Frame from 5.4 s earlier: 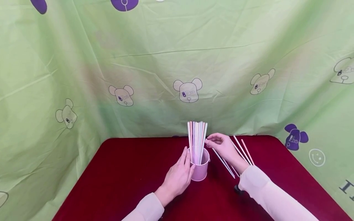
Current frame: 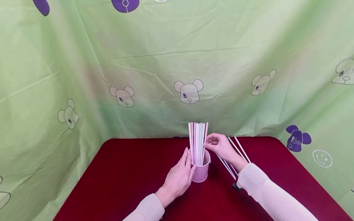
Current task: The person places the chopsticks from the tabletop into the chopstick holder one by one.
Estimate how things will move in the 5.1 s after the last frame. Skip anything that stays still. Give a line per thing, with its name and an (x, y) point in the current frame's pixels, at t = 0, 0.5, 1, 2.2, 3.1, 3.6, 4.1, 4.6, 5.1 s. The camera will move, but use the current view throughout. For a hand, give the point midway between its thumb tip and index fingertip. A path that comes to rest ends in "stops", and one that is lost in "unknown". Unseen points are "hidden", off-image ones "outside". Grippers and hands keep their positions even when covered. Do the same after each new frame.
pale cream-green chopstick: (246, 155) (246, 155) (246, 155) (246, 155) (248, 157) (250, 153) (245, 147) (236, 132) (228, 124)
right hand: (209, 144) (208, 146) (211, 142) (247, 144) (252, 152) (253, 148) (250, 141) (241, 129) (234, 122)

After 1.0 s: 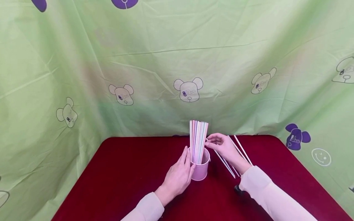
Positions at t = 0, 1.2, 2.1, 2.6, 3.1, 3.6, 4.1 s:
pale cream-green chopstick: (246, 155) (246, 155) (248, 156) (250, 152) (245, 145) (236, 131) (228, 123)
right hand: (211, 141) (247, 143) (251, 150) (253, 147) (250, 139) (241, 127) (234, 121)

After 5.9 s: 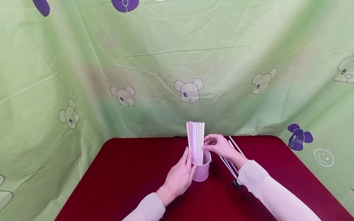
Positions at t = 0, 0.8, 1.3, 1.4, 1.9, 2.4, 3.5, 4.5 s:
pale mint chopstick: (243, 154) (243, 154) (243, 154) (243, 155) (243, 157) (241, 153) (224, 129) (206, 143)
right hand: (207, 145) (233, 135) (242, 144) (243, 146) (246, 151) (245, 146) (231, 125) (209, 142)

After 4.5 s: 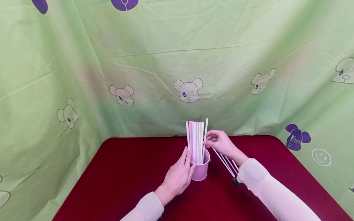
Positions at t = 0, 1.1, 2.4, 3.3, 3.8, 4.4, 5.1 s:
pale yellow chopstick: (239, 160) (239, 160) (239, 160) (242, 158) (236, 141) (227, 128) (208, 139)
right hand: (209, 142) (208, 145) (239, 150) (244, 149) (242, 133) (234, 121) (212, 135)

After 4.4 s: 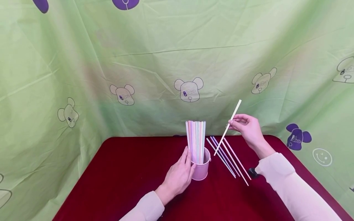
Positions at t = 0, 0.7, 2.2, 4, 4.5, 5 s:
pale yellow chopstick: (227, 128) (208, 138) (206, 146) hidden hidden hidden
pale pink chopstick: (237, 158) (237, 158) hidden (238, 159) (235, 153) (229, 135)
right hand: (235, 120) (212, 134) (210, 142) (241, 154) (239, 146) (235, 130)

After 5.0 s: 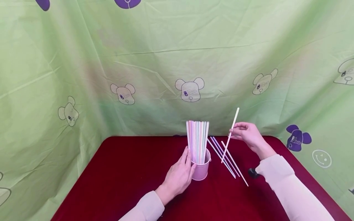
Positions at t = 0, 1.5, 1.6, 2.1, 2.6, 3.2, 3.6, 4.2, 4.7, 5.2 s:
pale pink chopstick: (230, 135) (207, 143) (207, 144) (207, 146) (208, 147) hidden hidden hidden hidden hidden
cream yellow chopstick: (235, 163) (235, 163) (235, 163) (235, 163) (235, 163) (235, 163) (235, 163) (239, 160) (237, 145) (229, 127)
right hand: (235, 130) (210, 142) (210, 143) (210, 146) (211, 147) (226, 141) (232, 152) (242, 154) (240, 135) (235, 121)

